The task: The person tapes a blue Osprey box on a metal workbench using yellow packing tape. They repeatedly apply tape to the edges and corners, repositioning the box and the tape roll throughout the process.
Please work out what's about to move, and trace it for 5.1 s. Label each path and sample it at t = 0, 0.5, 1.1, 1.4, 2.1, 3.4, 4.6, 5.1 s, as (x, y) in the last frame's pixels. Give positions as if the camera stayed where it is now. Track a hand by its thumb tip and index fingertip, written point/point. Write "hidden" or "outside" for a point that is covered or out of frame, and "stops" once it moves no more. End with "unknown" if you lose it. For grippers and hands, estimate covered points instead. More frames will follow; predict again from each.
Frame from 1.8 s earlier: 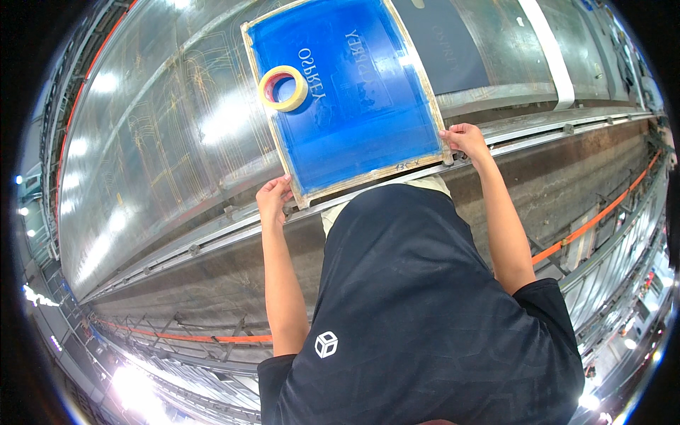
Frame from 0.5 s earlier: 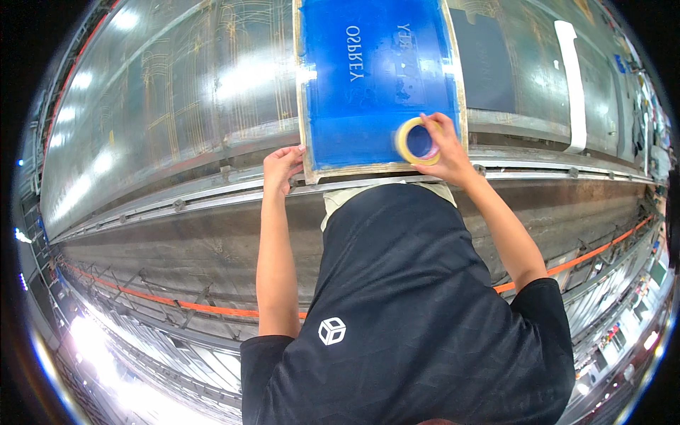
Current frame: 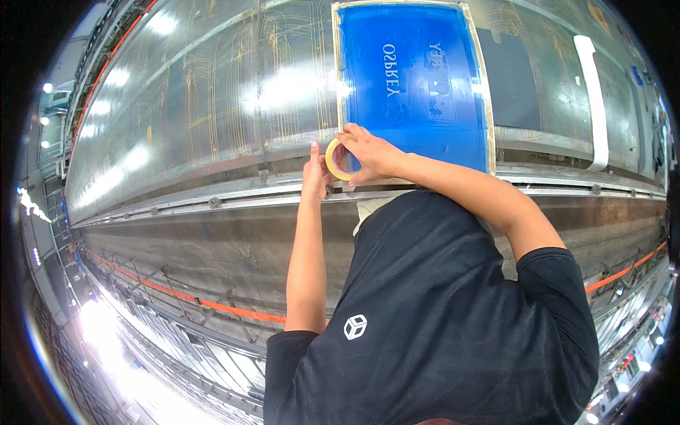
yellow packing tape roll: (343, 158) (533, 121) (532, 128) stops
left hand: (314, 144)/(335, 156) (361, 177)/(341, 160) (368, 166)/(334, 156) (352, 151)/(337, 152) (354, 125)/(325, 113) (365, 137)/(337, 119) (336, 131)/(338, 137) (327, 133)/(333, 139)
right hand: (354, 181)/(340, 133) (515, 117)/(539, 112) (464, 170)/(486, 153) (477, 154)/(488, 156) (487, 126)/(482, 139) (472, 136)/(493, 126) (480, 129)/(480, 144) (493, 128)/(485, 135)

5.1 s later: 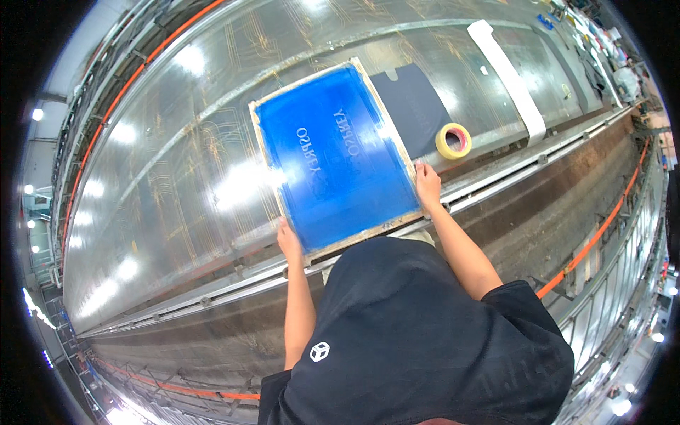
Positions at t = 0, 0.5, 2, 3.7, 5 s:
blue Osprey printing screen frame: (334, 158) (335, 155) (217, 91) (339, 160) (339, 164)
yellow packing tape roll: (454, 141) (454, 141) (454, 141) (453, 138) (345, 268)
left hand: (279, 218)/(288, 221) (281, 221)/(295, 226) (73, 230)/(53, 250) (294, 213)/(279, 210) (362, 283)/(339, 274)
right hand: (419, 160)/(417, 169) (404, 151)/(411, 163) outside (448, 152)/(456, 141) (366, 254)/(363, 251)

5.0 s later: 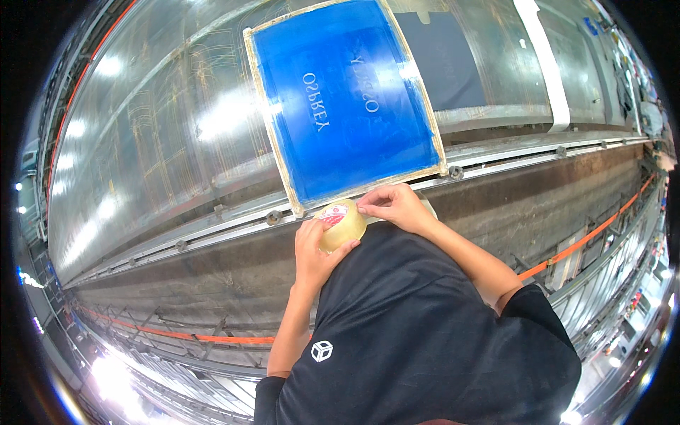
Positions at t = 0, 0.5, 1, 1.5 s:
yellow packing tape roll: (340, 224) (339, 221) (334, 216) (281, 209)
left hand: (356, 244)/(331, 231) (350, 237)/(333, 227) (334, 225)/(323, 216) (282, 207)/(273, 203)
right hand: (364, 211)/(361, 205) (362, 208)/(363, 202) (376, 193)/(376, 191) (442, 151)/(444, 151)

